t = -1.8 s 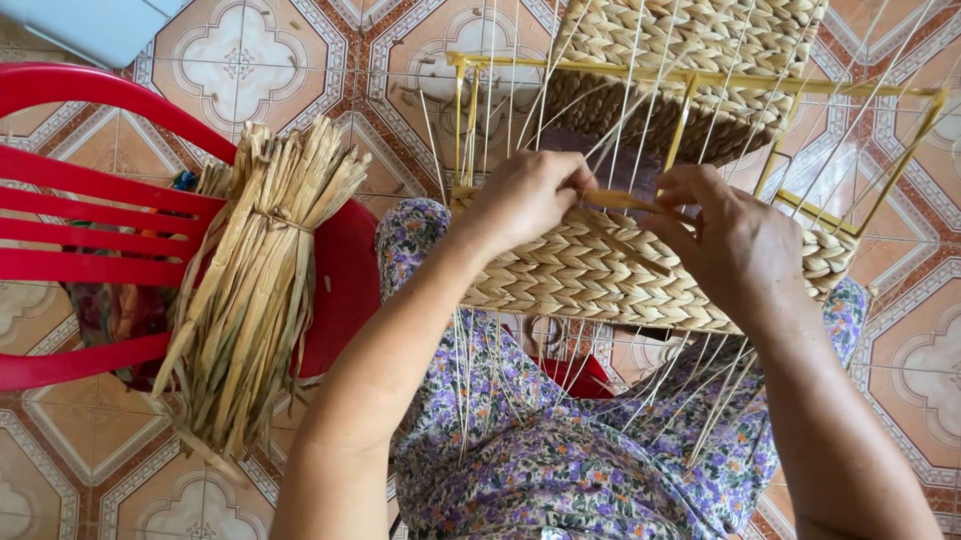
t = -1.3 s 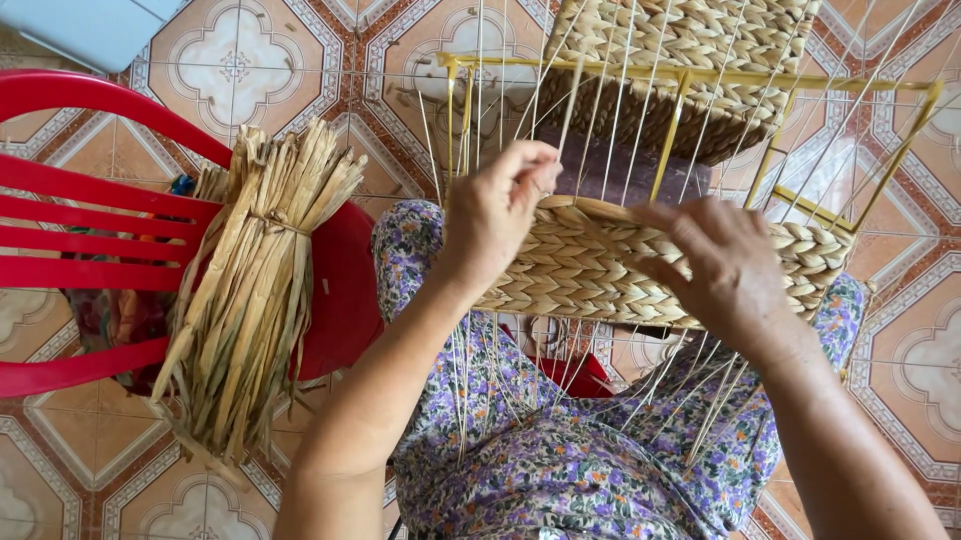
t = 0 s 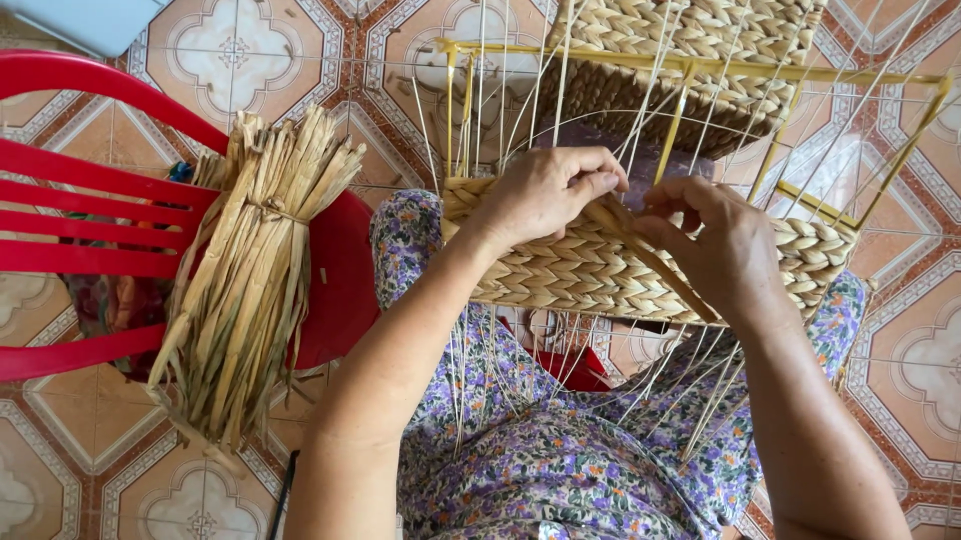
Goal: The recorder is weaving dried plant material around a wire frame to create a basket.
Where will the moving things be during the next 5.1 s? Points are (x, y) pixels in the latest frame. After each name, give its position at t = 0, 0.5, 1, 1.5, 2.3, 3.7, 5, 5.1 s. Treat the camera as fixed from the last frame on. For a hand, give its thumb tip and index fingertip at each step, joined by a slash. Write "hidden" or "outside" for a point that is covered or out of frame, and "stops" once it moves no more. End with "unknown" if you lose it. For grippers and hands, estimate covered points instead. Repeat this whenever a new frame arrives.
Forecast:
partly woven basket on yellow wire frame: (649, 233) (647, 236) (619, 226) (619, 226) (619, 217) (631, 240) stops
short dried plant strand: (661, 267) (651, 263) (650, 266) (650, 266) (650, 266) (650, 266) (610, 233) (611, 232)
long dried plant strand: hidden hidden hidden hidden (249, 214) (621, 134) (773, 307) (793, 306)
left hand: (611, 183)/(620, 184) (603, 170)/(612, 171) (228, 285)/(205, 271) (283, 302)/(180, 249) (252, 260)/(242, 258) (593, 198)/(587, 183) (594, 183)/(593, 170) (600, 197)/(603, 185)
right hand: (645, 221)/(656, 205) (656, 230)/(664, 217) (770, 285)/(758, 277) (768, 304)/(749, 300) (737, 291)/(733, 285) (804, 305)/(805, 282) (629, 256)/(645, 253) (651, 231)/(655, 229)

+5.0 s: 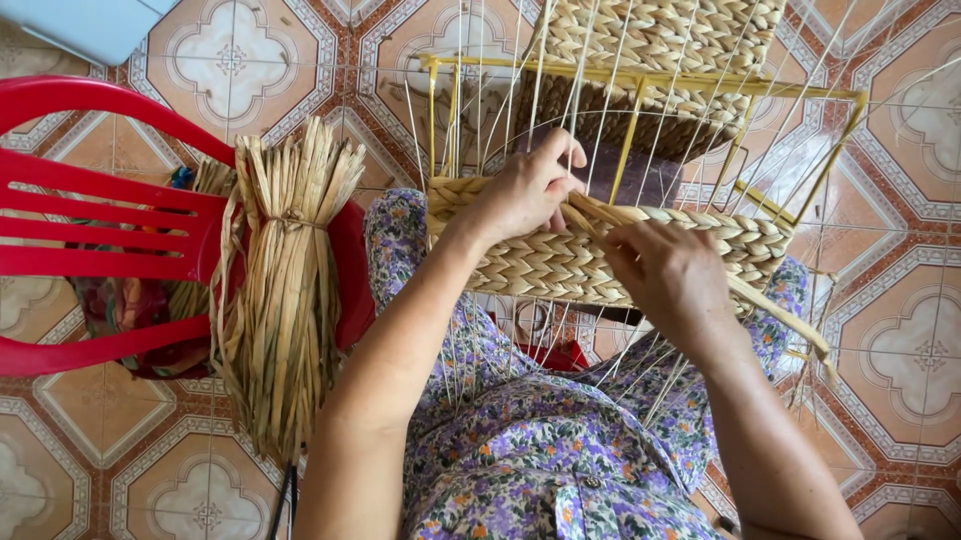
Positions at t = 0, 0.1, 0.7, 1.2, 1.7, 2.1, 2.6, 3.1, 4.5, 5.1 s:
partly woven basket on yellow wire frame: (613, 225) (612, 226) (610, 226) (609, 221) (608, 226) (610, 228) (606, 241) (588, 260) (598, 234) (607, 219)
short dried plant strand: (589, 225) (589, 224) (595, 220) hidden hidden hidden hidden hidden (628, 237) (628, 237)
long dried plant strand: (743, 293) (761, 290) (732, 334) (659, 302) (626, 221) (761, 271) (781, 128) (744, 185) (649, 159) (668, 165)
left hand: (574, 177)/(573, 165) (580, 191)/(583, 180) (571, 180)/(579, 179) (594, 186)/(599, 186) (589, 182)/(590, 146) (614, 207)/(610, 197) (610, 213)/(598, 212) (579, 224)/(581, 232) (455, 232)/(419, 196) (446, 224)/(418, 189)
right hand: (609, 247)/(624, 243) (628, 223)/(632, 221) (598, 181)/(603, 176) (648, 208)/(662, 200) (616, 247)/(644, 222) (638, 219)/(641, 218) (620, 195)/(633, 176) (615, 205)/(614, 184) (703, 254)/(694, 250) (721, 265)/(714, 247)

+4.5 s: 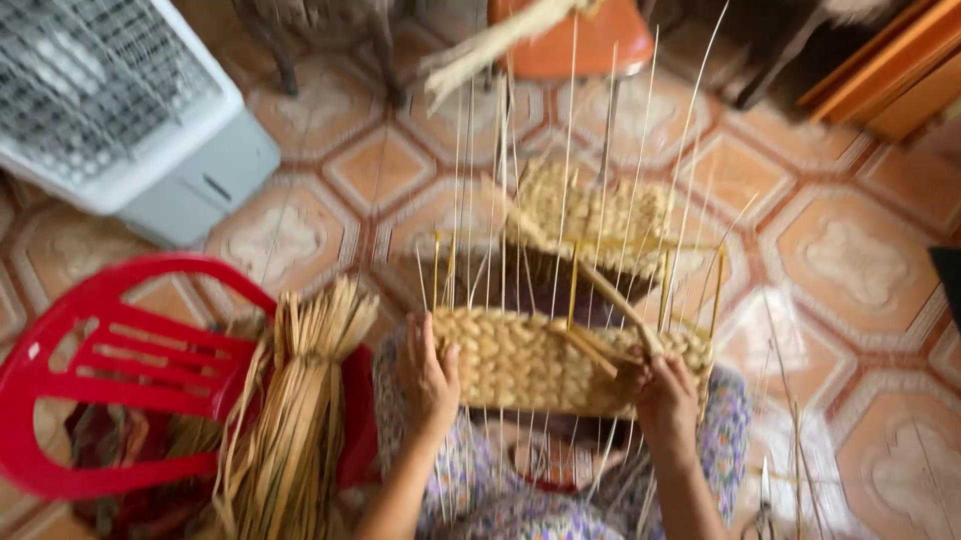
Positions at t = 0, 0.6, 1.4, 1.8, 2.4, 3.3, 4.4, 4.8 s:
long dried plant strand: (601, 285) (621, 290) (681, 323) (752, 379) (756, 403) (699, 375) (625, 306) (619, 349)
left hand: (452, 341)/(425, 313) (445, 335)/(424, 308) (446, 336)/(423, 310) (445, 335)/(423, 307) (445, 331)/(422, 302) (552, 331)/(594, 310) (587, 288)/(591, 294) (595, 295)/(603, 290)
right hand: (654, 358)/(646, 355) (669, 366)/(662, 352) (737, 354)/(718, 362) (733, 368)/(719, 370) (765, 376)/(736, 370) (698, 420)/(692, 411) (616, 307)/(614, 296) (625, 322)/(635, 323)

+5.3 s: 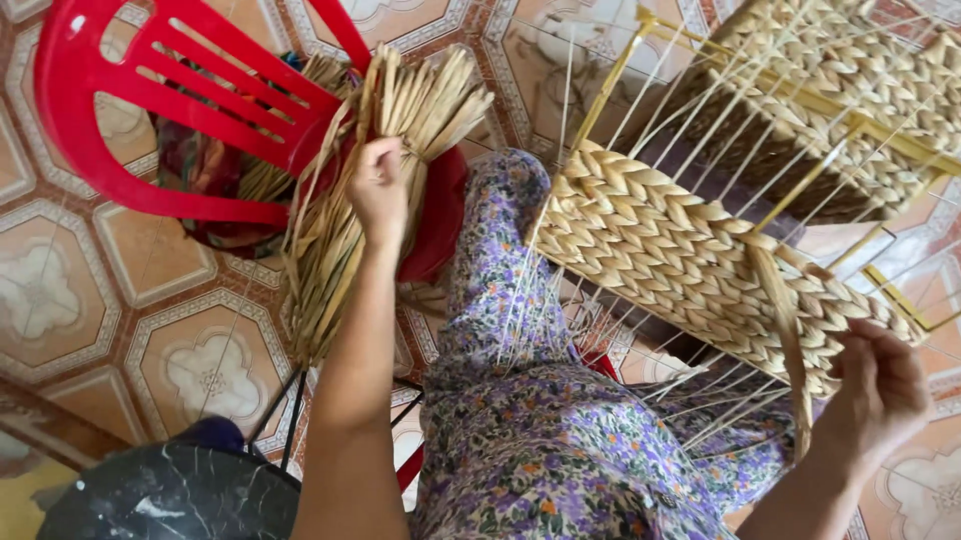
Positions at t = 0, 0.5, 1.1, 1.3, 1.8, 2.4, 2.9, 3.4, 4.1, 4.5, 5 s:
long dried plant strand: (787, 337) (787, 337) (787, 337) (787, 337) (787, 337) (821, 413) (802, 359) (778, 328) (875, 366) (793, 345) (811, 386)
long dried plant strand: hidden hidden (345, 108) (387, 76) (782, 332) (848, 274) (954, 350) (959, 359) outside outside (910, 309)
left hand: (398, 152)/(399, 143) (376, 167)/(358, 160) (336, 126)/(333, 130) (374, 124)/(378, 124) (719, 320)/(718, 305) (824, 257)/(826, 242) (802, 267)/(812, 262) (828, 242)/(831, 226) (818, 251)/(820, 248) (824, 254)/(820, 263) (859, 266)/(858, 270)
right hand: (853, 344)/(854, 341) (820, 344)/(817, 342) (825, 351)/(823, 348) (835, 346)/(829, 339) outside/(940, 352) outside (832, 267)/(845, 253) (815, 320)/(844, 323) (877, 256)/(877, 251) outside (917, 322)/(939, 306)

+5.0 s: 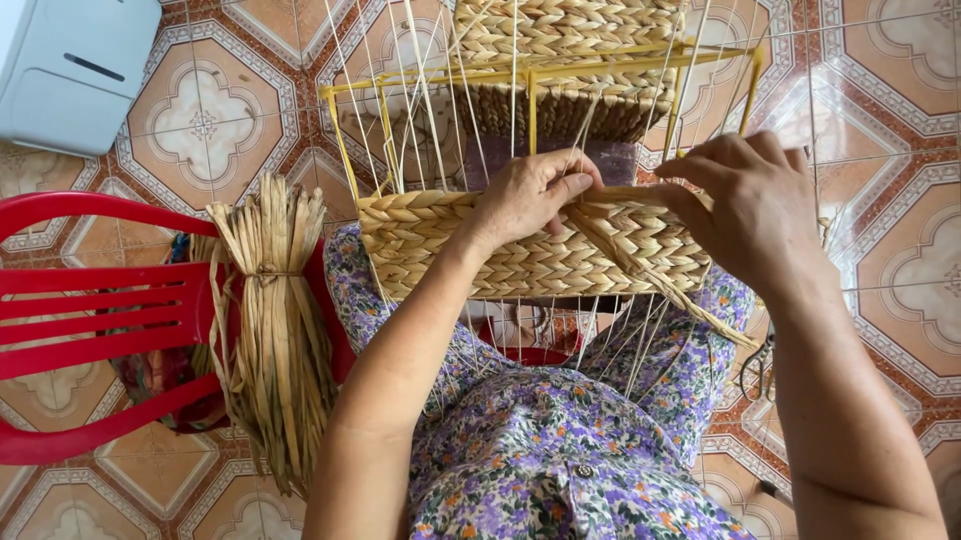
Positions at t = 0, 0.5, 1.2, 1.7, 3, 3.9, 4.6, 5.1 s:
long dried plant strand: (661, 285) (781, 181) (725, 237) (776, 234) (702, 290) (725, 120) (695, 268) (691, 261)
long dried plant strand: (646, 195) (641, 199) (634, 205) (640, 156) (674, 206) hidden (703, 191) (702, 205)
left hand: (589, 186)/(597, 187) (578, 168)/(581, 189) (580, 183)/(575, 162) (604, 184)/(595, 191) (597, 164)/(599, 155) (618, 177)/(612, 180) (625, 187)/(633, 191) (619, 162)/(611, 162)
right hand: (651, 204)/(665, 179) (616, 214)/(616, 199) (600, 243)/(626, 221) (620, 204)/(625, 192) (682, 217)/(707, 217) (655, 186)/(651, 179) (726, 180)/(712, 159) (715, 215)/(733, 211)

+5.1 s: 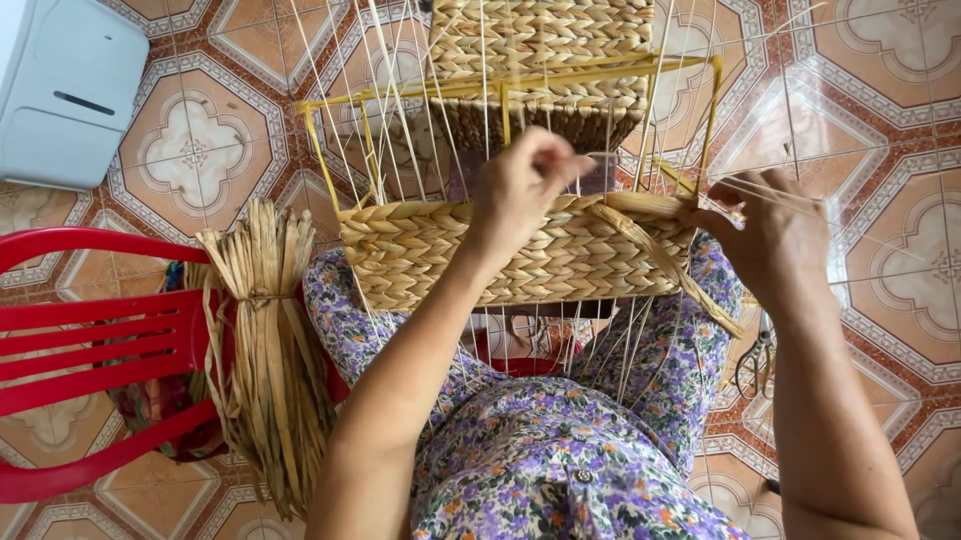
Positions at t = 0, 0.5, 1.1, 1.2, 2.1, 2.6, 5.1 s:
long dried plant strand: (668, 262) (790, 215) (727, 125) (758, 117) (707, 272) (847, 260) (787, 245)
long dried plant strand: (676, 207) (666, 215) (654, 226) (656, 230) (732, 209) (773, 151) (694, 257)
left hand: (588, 170)/(582, 170) (634, 201)/(631, 180) (607, 187)/(616, 177) (610, 181)/(616, 175) (623, 166)/(622, 168) (651, 209)/(651, 178) (580, 215)/(581, 205)
right hand: (688, 216)/(706, 211) (683, 209)/(685, 204) (672, 144)/(666, 141) (722, 137)/(705, 142) (707, 219)/(712, 217) (698, 214)/(706, 208) (912, 430)/(910, 421)

